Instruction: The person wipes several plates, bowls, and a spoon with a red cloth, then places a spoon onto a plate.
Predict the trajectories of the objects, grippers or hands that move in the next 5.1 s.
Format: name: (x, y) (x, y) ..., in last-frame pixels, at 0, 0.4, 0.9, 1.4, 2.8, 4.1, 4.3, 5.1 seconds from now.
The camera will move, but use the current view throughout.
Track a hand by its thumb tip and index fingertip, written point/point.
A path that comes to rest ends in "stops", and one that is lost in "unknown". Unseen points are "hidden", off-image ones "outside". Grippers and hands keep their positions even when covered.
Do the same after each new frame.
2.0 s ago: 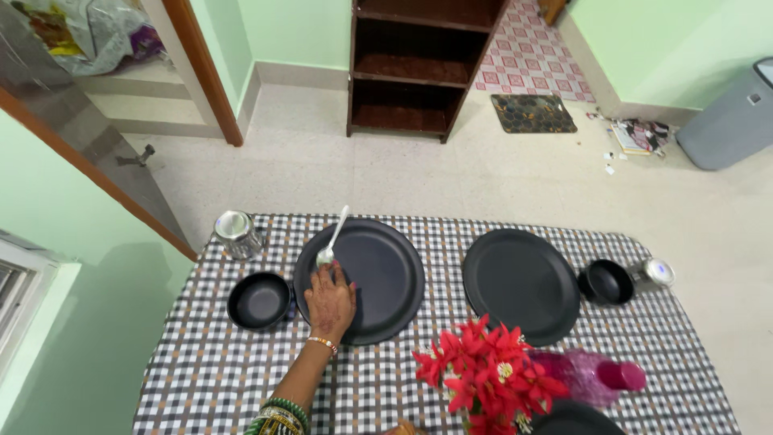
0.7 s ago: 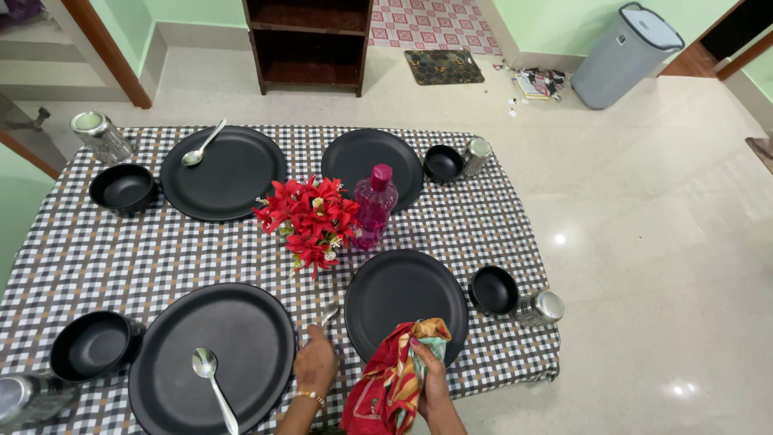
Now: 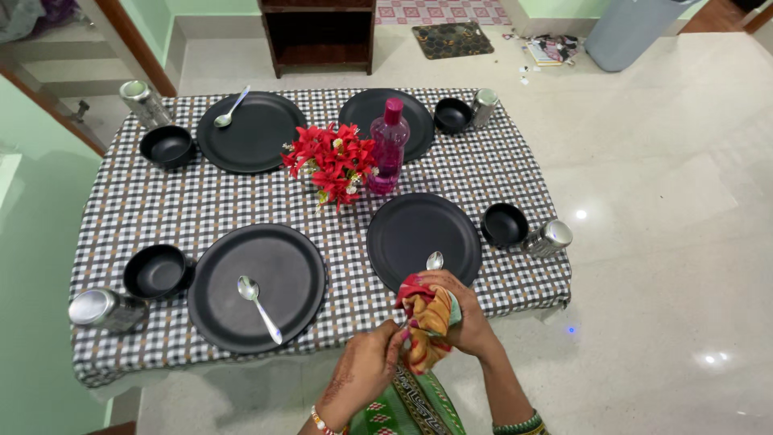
red and orange patterned cloth: (425, 319) (446, 389) (524, 413) outside (695, 235) (596, 81) (570, 71) outside
steel spoon: (405, 324) hidden hidden hidden (699, 195) (582, 56) (557, 32) outside
left hand: (399, 330)/(398, 334) (418, 401)/(417, 414) (497, 423)/outside outside (722, 171)/(730, 160) (592, 34)/(591, 36) (566, 31)/(569, 37) outside
right hand: (416, 325)/(422, 283) (439, 381)/(453, 360) (523, 398)/(536, 387) outside/(695, 430) (684, 227)/(688, 214) (587, 79)/(584, 68) (560, 67)/(558, 57) outside

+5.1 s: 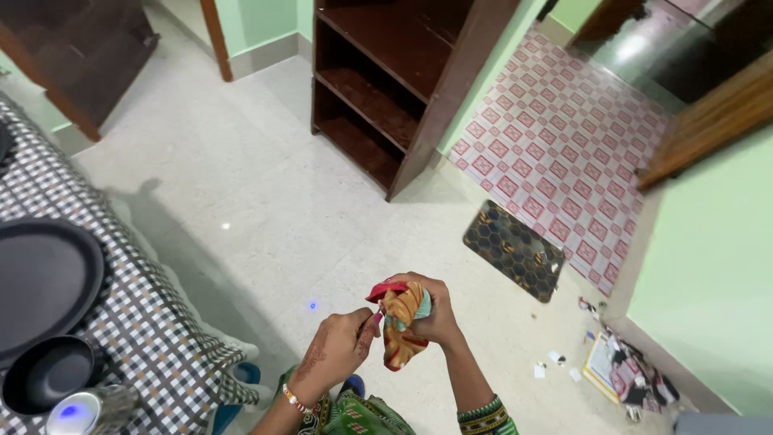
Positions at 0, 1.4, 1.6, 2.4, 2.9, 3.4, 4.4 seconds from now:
red and orange patterned cloth: (401, 317) (161, 130) (125, 108) (77, 100) (91, 81) (56, 50) (21, 12)
steel spoon: (378, 314) (171, 183) (139, 219) (114, 199) stops
left hand: (373, 322)/(372, 333) (173, 179)/(189, 173) (131, 201)/(134, 193) (80, 175)/(83, 202) (45, 110)/(36, 117) (44, 65)/(18, 83) outside
right hand: (388, 316)/(389, 284) (133, 128)/(128, 118) (100, 107)/(89, 99) (54, 108)/(36, 104) (58, 81)/(56, 83) (36, 58)/(28, 63) outside

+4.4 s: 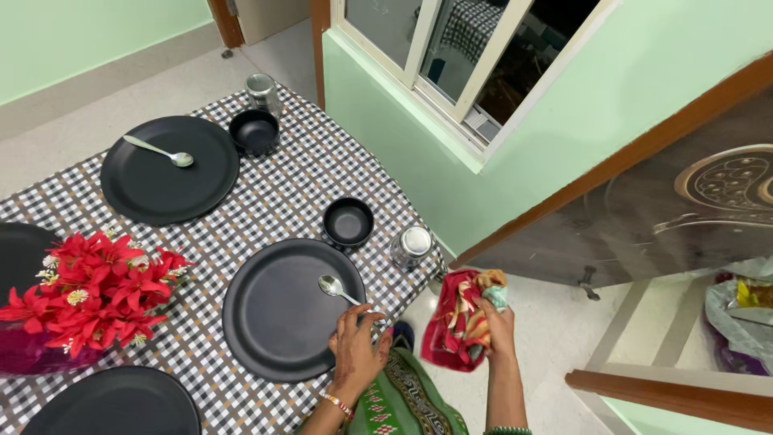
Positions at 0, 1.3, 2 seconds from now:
red and orange patterned cloth: (465, 317) (521, 262) (540, 234)
steel tumbler: (411, 247) (496, 273) (531, 271)
left hand: (385, 338)/(379, 318) (553, 278)/(505, 252) (571, 294)/(557, 262)
right hand: (480, 299)/(478, 293) (521, 264)/(499, 243) (533, 229)/(514, 214)

